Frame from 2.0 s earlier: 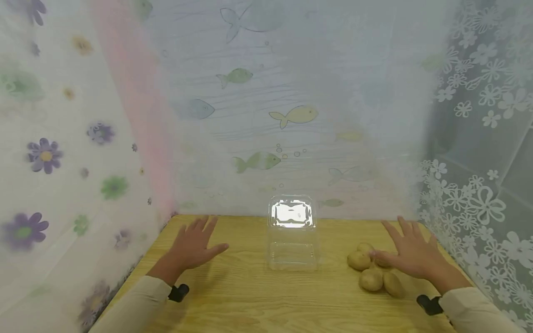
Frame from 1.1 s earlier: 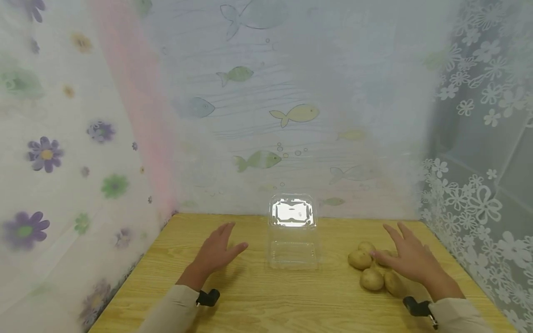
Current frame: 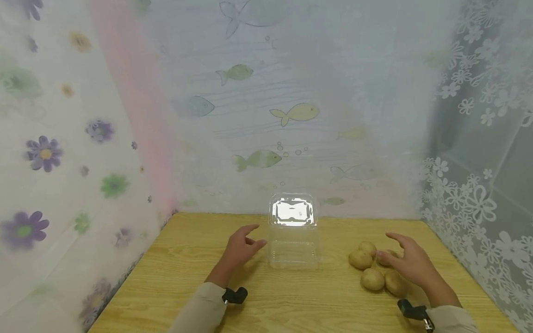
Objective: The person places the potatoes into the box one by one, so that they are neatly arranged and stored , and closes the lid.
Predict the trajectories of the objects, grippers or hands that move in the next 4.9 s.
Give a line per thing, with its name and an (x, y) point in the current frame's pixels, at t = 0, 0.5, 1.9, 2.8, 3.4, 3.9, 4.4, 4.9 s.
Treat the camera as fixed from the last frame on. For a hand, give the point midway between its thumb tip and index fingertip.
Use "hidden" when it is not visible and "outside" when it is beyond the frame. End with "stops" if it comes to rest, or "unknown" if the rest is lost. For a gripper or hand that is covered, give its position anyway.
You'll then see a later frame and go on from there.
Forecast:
clear plastic clamshell box: (294, 235) (294, 235) (292, 241) (292, 248) (293, 252) stops
left hand: (261, 232) (264, 235) (264, 243) (263, 251) (265, 257) (263, 257) (268, 261) (269, 261)
right hand: (378, 242) (379, 244) (377, 249) (380, 255) stops

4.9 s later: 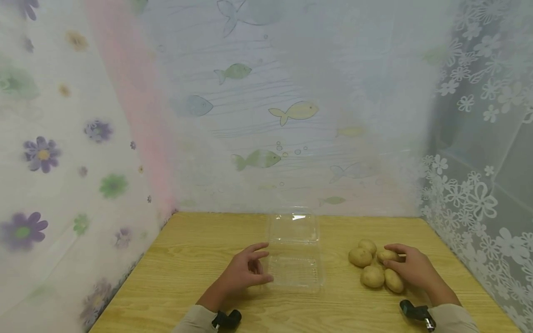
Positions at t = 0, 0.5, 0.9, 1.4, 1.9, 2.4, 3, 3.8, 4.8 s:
small yellow potato: (387, 256) (387, 256) (387, 256) (388, 254) (391, 248) (382, 239) (366, 229) (336, 224) (306, 236)
right hand: (380, 253) (382, 254) (382, 254) (384, 252) (385, 245) (377, 236) (361, 226) (333, 222) (302, 234)

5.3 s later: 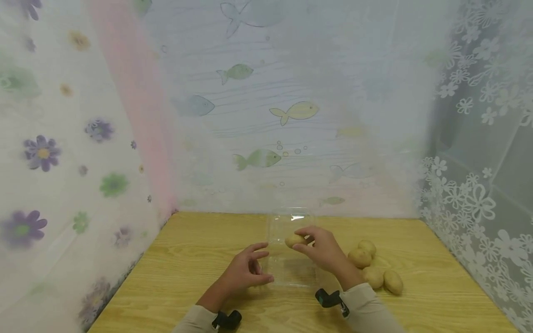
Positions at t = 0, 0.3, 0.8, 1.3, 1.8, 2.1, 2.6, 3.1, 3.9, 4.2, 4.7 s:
small yellow potato: (296, 241) (292, 245) (287, 248) (283, 253) (282, 258) (281, 259) stops
right hand: (291, 239) (287, 243) (284, 247) (281, 253) (280, 258) (280, 256) (280, 260) (280, 262) (281, 265) (280, 261) (281, 260)

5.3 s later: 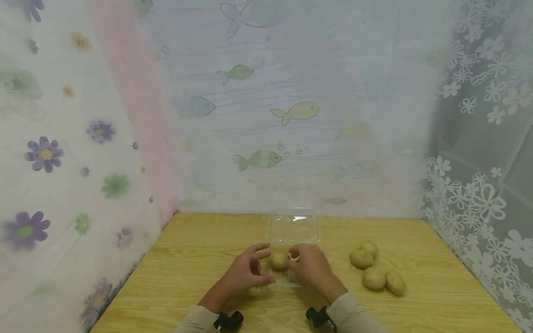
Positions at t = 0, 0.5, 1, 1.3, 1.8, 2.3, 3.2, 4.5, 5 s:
right hand: (284, 257) (291, 256) (307, 253) (323, 249) (343, 245) (353, 243) (361, 249) (358, 255) (355, 254)

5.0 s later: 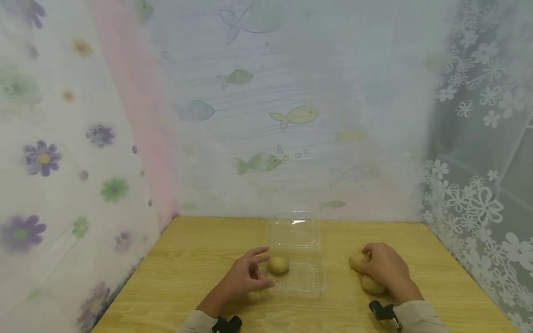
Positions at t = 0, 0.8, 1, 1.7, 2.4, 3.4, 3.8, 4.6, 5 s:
small yellow potato: (360, 262) (360, 259) (358, 257) (353, 253) (343, 250) (327, 249) (317, 253) (306, 261) (303, 264)
right hand: (354, 257) (355, 256) (354, 255) (350, 250) (340, 249) (323, 247) (315, 251) (304, 260) (301, 263)

